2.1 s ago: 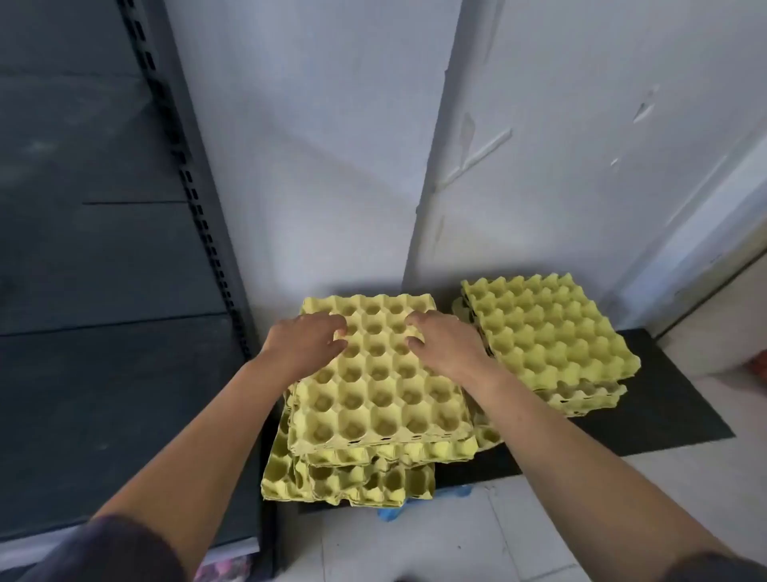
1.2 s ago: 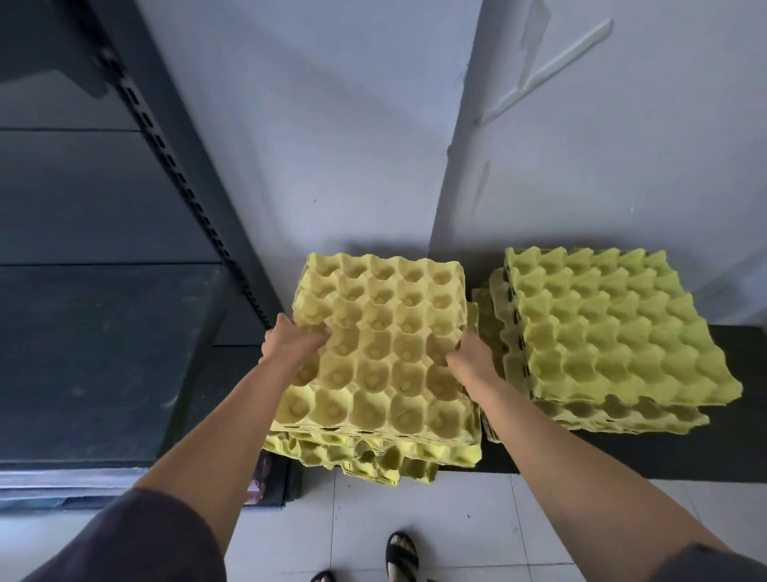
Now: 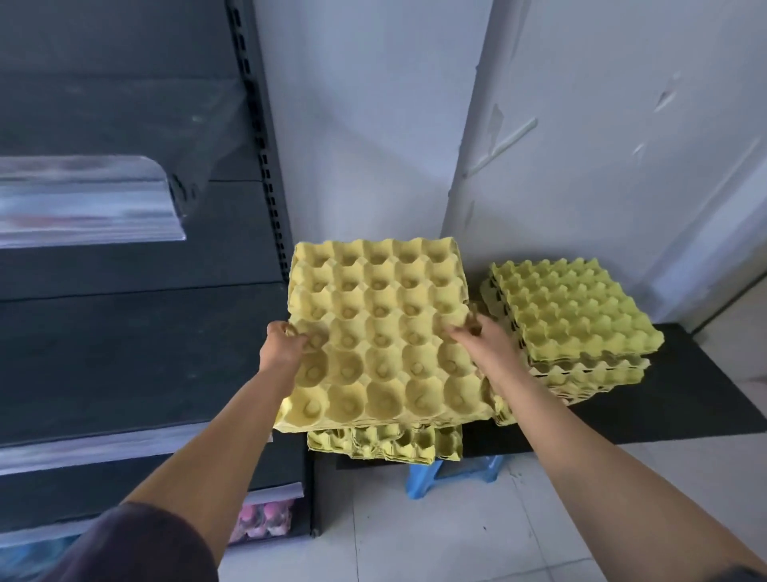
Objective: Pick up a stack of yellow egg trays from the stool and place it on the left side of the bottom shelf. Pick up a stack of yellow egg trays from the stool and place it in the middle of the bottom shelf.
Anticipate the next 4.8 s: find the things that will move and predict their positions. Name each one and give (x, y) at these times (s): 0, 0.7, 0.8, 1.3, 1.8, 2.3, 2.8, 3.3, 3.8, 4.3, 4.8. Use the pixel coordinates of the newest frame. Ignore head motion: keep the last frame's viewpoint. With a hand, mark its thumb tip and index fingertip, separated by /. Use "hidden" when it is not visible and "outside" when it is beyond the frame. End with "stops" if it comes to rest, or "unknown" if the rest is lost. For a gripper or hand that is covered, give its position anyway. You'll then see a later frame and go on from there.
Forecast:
pale yellow egg tray stack: (381, 329) (145, 450) (72, 461) outside outside outside outside outside stops
left hand: (305, 334)/(289, 327) outside outside outside outside outside outside outside (122, 421)/(130, 429) (358, 378)/(371, 369) (416, 382)/(425, 361)
right hand: (444, 324)/(463, 314) (249, 485)/(270, 414) (176, 489)/(204, 418) outside outside outside outside outside (206, 450)/(228, 413) (412, 402)/(425, 378) (471, 375)/(479, 355)

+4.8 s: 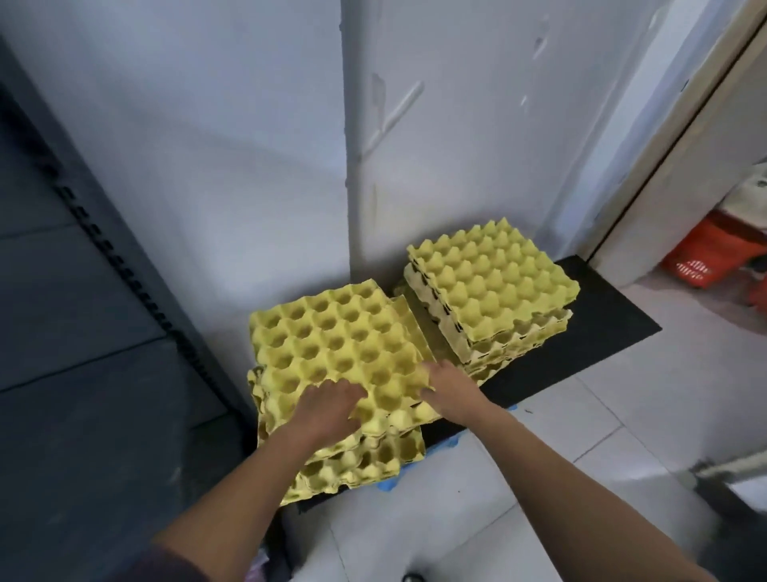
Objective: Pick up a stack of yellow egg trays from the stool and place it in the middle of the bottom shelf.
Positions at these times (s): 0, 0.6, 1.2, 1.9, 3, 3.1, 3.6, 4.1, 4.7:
yellow egg tray: (338, 354) (335, 358) (276, 342) (64, 459) (10, 474) stops
yellow egg tray stack: hidden hidden (391, 339) (391, 339) (391, 339) (391, 339) (347, 376) (351, 365) (302, 350)
left hand: (362, 416)/(366, 386) (326, 424)/(346, 382) (265, 446)/(289, 386) outside/(22, 518) (310, 442)/(319, 427) (339, 439)/(344, 425) (358, 427)/(342, 385) (309, 415)/(284, 406) (240, 477)/(205, 466)
right hand: (418, 388)/(421, 360) (406, 368)/(415, 346) (376, 365)/(373, 331) (128, 545)/(108, 497) (377, 419)/(365, 392) (405, 408)/(395, 382) (424, 386)/(440, 368) (451, 378)/(441, 354) (413, 382)/(434, 348)

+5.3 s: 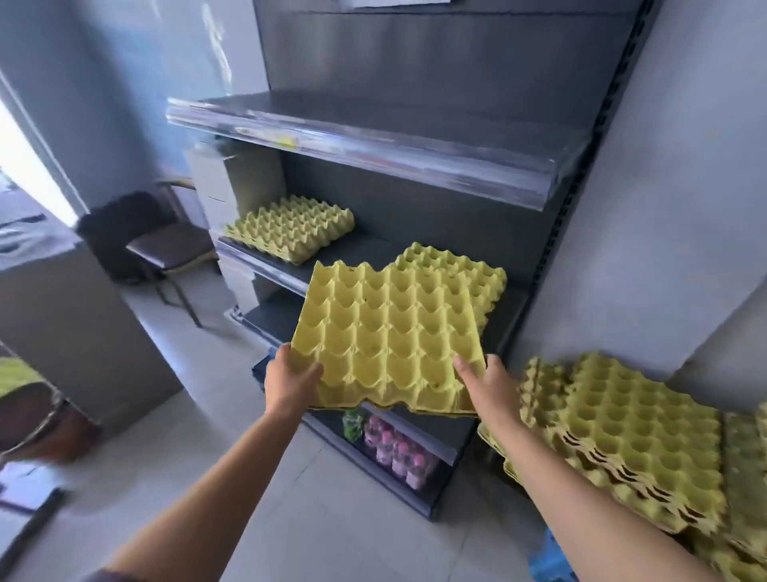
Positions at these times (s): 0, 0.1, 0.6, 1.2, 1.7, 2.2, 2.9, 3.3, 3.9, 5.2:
yellow egg tray stack: (388, 336) (350, 324) (274, 264) (285, 214) (282, 213) (282, 216) (276, 211) (281, 214) stops
yellow and beige egg tray stack: (641, 432) (641, 432) (641, 432) (641, 432) (641, 432) (641, 432) (641, 432) (641, 432) (641, 432) (621, 431)
left hand: (318, 368)/(305, 354) (284, 352)/(270, 342) (206, 280)/(198, 270) (223, 210)/(217, 199) (237, 239)/(250, 216) (245, 240)/(259, 226) (259, 228)/(273, 219) (339, 252)/(345, 247) (545, 370)/(555, 371) (577, 423)/(556, 398)
right hand: (456, 356)/(481, 358) (411, 334)/(440, 332) (307, 263)/(338, 271) (315, 233)/(329, 228) (295, 228)/(312, 225) (271, 228)/(288, 216) (271, 230)/(281, 217) (360, 279)/(370, 266) (590, 413)/(612, 403) (688, 481)/(702, 494)

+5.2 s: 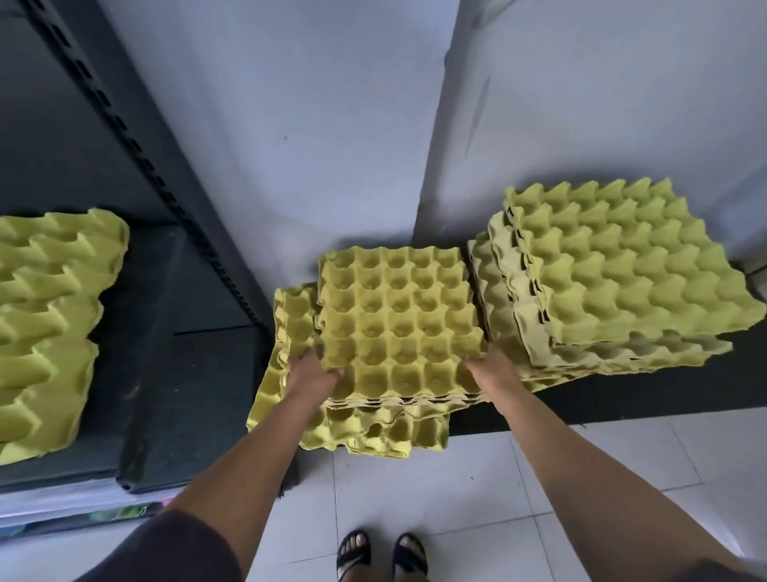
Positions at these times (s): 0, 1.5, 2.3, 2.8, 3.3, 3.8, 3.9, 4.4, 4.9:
yellow and beige egg tray stack: (398, 322) (201, 289) (92, 278) (95, 283) outside stops
yellow egg tray stack: hidden (368, 356) (368, 356) (368, 356) (368, 356) (368, 356) (368, 356) (363, 352) (369, 339)
left hand: (344, 370)/(313, 345) outside outside outside (66, 414)/(116, 399) (324, 399)/(332, 392) (327, 397)/(337, 385) (327, 407)/(288, 374) (318, 396)/(293, 384)
right hand: (463, 357)/(478, 356) (307, 403)/(330, 363) outside outside (237, 374)/(249, 323) (448, 389)/(447, 350) (447, 387)/(449, 350) (441, 377)/(462, 353) (465, 371)/(455, 360)

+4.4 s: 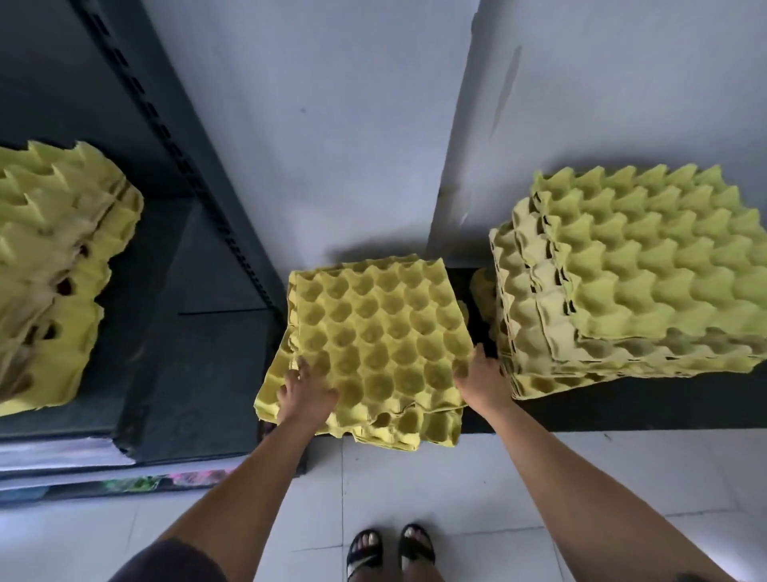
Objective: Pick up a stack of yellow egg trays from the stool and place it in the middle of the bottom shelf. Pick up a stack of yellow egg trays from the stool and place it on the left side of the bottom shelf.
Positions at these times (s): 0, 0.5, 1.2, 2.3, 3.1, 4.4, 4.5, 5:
yellow egg tray stack: (375, 338) (380, 324) (388, 232) outside outside outside stops
left hand: (334, 392)/(297, 356) (325, 378)/(301, 366) (290, 292)/(254, 254) outside outside (257, 415)/(277, 397) (296, 414)/(312, 385) (334, 419)/(339, 368)
right hand: (455, 369)/(479, 346) (480, 363)/(470, 351) (521, 287)/(525, 280) outside outside (408, 363)/(405, 327) (426, 380)/(421, 349) (411, 411)/(407, 359)

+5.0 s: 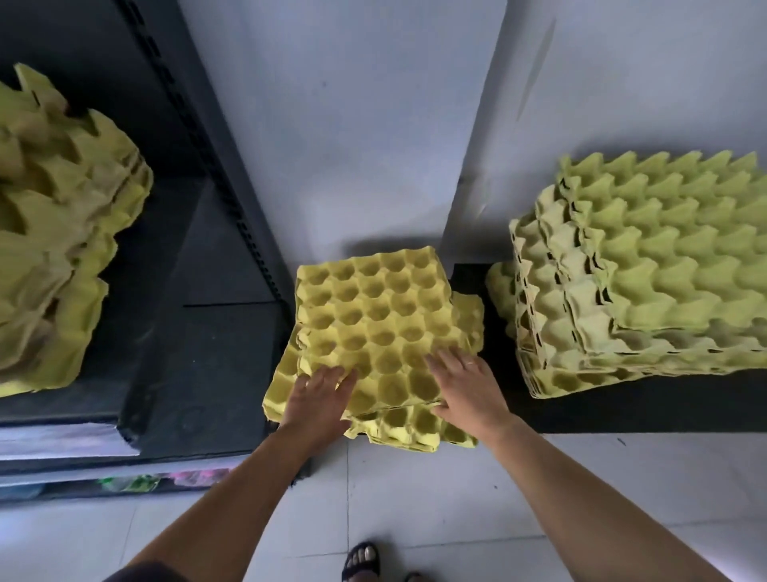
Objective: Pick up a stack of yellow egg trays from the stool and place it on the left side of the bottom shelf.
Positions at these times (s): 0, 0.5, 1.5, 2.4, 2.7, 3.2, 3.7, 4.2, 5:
golden yellow egg tray stack: (373, 326) (381, 319) (244, 421) hidden hidden hidden hidden hidden hidden
left hand: (349, 414)/(354, 361) (359, 371)/(346, 346) outside unknown
right hand: (430, 407)/(425, 352) (453, 388)/(437, 350) outside/(458, 528) unknown

